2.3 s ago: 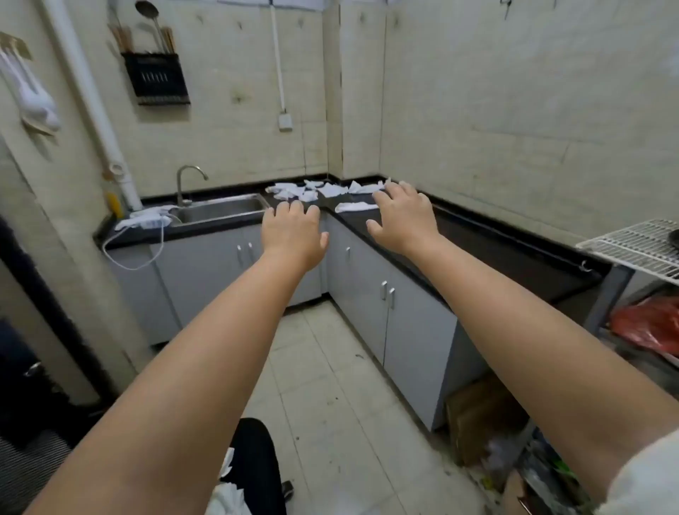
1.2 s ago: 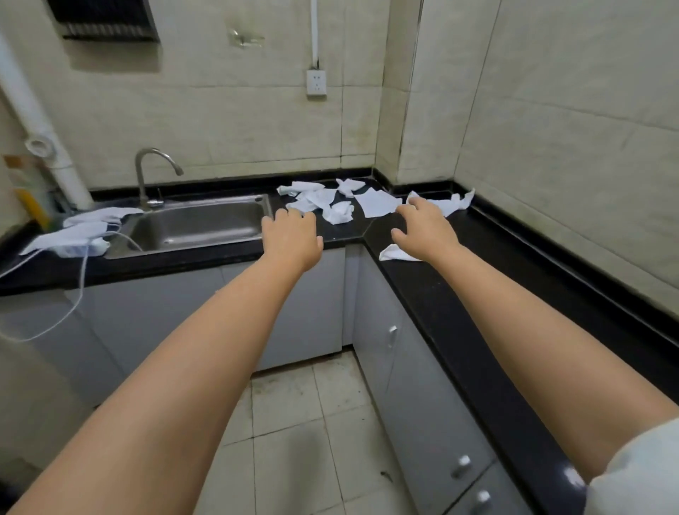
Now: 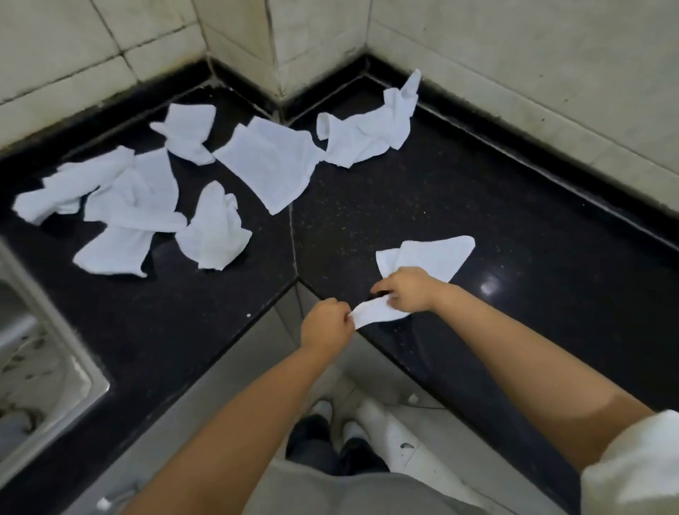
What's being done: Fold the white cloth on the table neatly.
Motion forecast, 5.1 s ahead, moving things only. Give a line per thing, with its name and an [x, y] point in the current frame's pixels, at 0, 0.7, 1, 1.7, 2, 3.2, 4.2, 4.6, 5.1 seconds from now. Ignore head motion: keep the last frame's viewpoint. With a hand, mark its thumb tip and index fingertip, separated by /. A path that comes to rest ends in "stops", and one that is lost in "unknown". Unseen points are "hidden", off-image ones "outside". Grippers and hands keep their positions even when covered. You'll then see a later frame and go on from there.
white cloth: [422, 265] [513, 329] [623, 307] [507, 363] [560, 330] [487, 360] [548, 299] [498, 341] [499, 341]
left hand: [346, 310]/[343, 313] [510, 238]/[510, 242] [623, 182]/[607, 184] [445, 324]/[436, 326] [532, 241]/[530, 246] [471, 286]/[466, 287] [471, 274]/[463, 278] [410, 332]/[425, 329] [408, 334]/[419, 332]
right hand: [392, 296]/[371, 290] [541, 321]/[548, 317] [667, 317]/outside [512, 425]/[557, 435] [670, 350]/[656, 356] [584, 387]/[568, 382] [619, 383]/[605, 372] [557, 409]/[562, 406] [554, 410]/[553, 419]

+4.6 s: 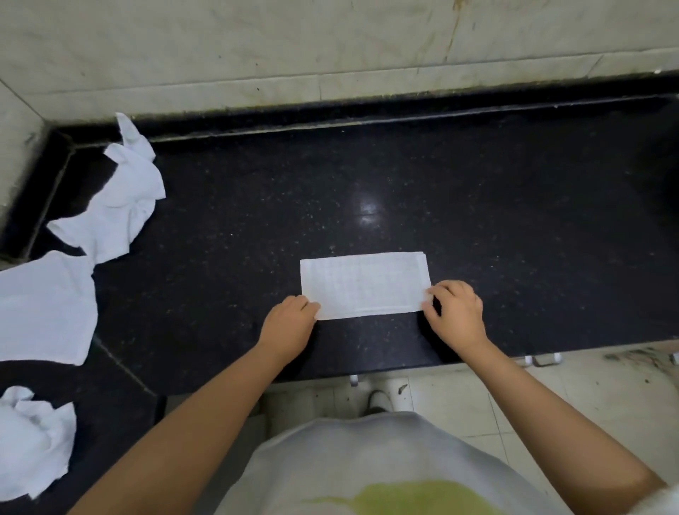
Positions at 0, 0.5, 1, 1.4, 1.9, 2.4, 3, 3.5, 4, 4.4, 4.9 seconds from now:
white cloth: [365, 285] [365, 285] [332, 283] [329, 281] [325, 285] [329, 275] [330, 282] [336, 286] [581, 311] outside outside
left hand: [300, 342]/[306, 329] [299, 345]/[303, 337] [310, 305]/[299, 277] [266, 333]/[259, 327] [275, 341]/[272, 335] [260, 339]/[249, 313] [263, 338]/[249, 311] [334, 321]/[325, 302] [561, 292]/[538, 292] outside outside
right hand: [428, 302]/[431, 294] [428, 303]/[432, 309] [350, 269]/[346, 271] [320, 303]/[319, 312] [339, 273]/[332, 268] [330, 302]/[323, 298] [341, 320]/[329, 305] [371, 309]/[362, 306] [622, 312]/[609, 293] outside outside

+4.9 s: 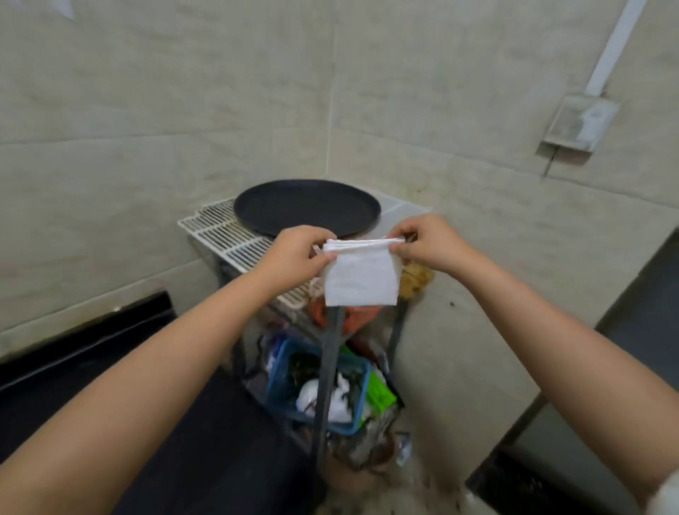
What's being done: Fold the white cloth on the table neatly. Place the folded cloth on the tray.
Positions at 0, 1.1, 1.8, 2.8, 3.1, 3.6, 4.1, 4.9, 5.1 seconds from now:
white cloth: [362, 273] [317, 205] hidden hidden hidden hidden hidden hidden hidden
left hand: [332, 249]/[337, 240] [314, 219]/[304, 216] unknown
right hand: [393, 245]/[384, 245] [342, 215]/[331, 211] outside unknown

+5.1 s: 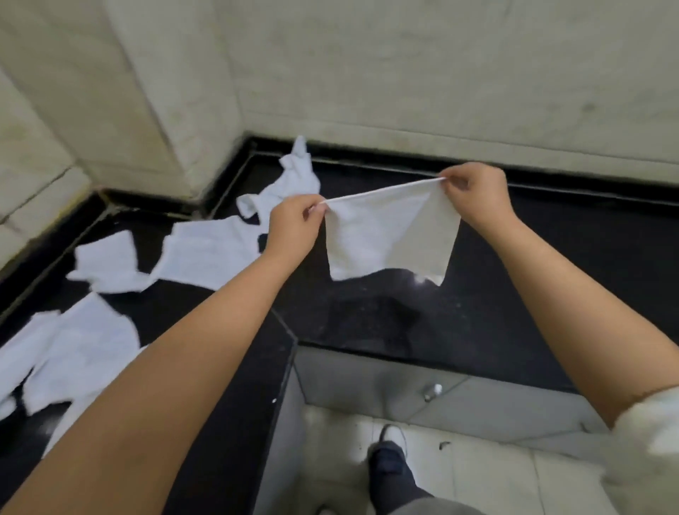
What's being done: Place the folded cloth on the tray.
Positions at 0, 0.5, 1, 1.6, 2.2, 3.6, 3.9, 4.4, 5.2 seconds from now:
white cloth: [390, 231] [428, 301] [426, 294] [421, 305] [432, 303] [430, 286] [430, 286] [431, 289] [416, 281]
left hand: [320, 205]/[328, 211] [371, 314]/[367, 319] [387, 264]/[385, 267] [384, 268]/[382, 271] [382, 277]/[384, 279] [367, 309]/[371, 304] [360, 312]/[367, 305] [383, 308]/[372, 311] [391, 292]/[385, 270]
right hand: [448, 177]/[438, 174] [483, 338]/[483, 342] [476, 279]/[472, 283] [452, 292]/[451, 300] [484, 283]/[486, 285] [483, 312]/[483, 306] [489, 313]/[481, 308] [494, 313]/[489, 315] [449, 264]/[454, 271]

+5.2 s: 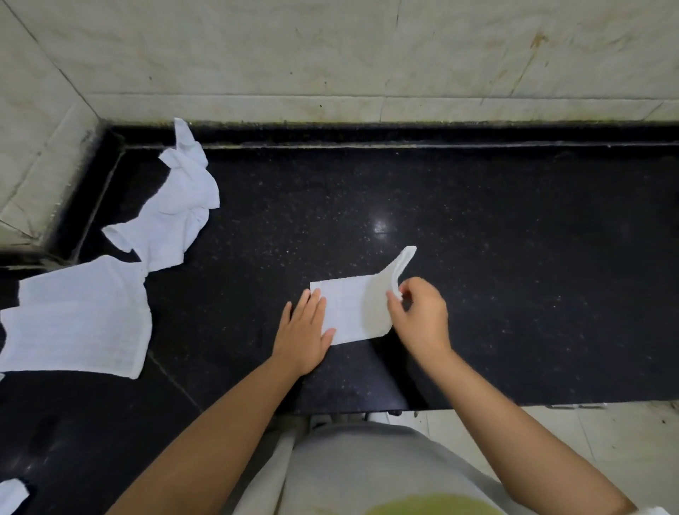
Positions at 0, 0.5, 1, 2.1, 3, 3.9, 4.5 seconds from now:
white cloth: [359, 306] [346, 306] [343, 306] [664, 423] outside outside outside
left hand: [331, 322]/[321, 291] [275, 339]/[266, 315] [279, 335]/[270, 307] [643, 403]/[637, 389] outside outside outside
right hand: [393, 291]/[399, 300] [330, 322]/[330, 328] [316, 341]/[316, 322] outside outside outside outside

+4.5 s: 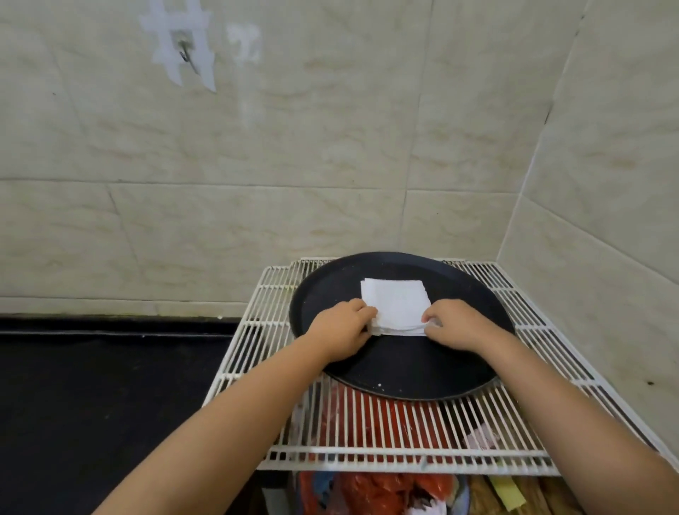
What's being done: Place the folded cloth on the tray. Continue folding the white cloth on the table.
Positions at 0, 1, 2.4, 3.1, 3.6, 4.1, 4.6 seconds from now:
right hand: [429, 325]/[424, 324] outside outside outside outside outside outside

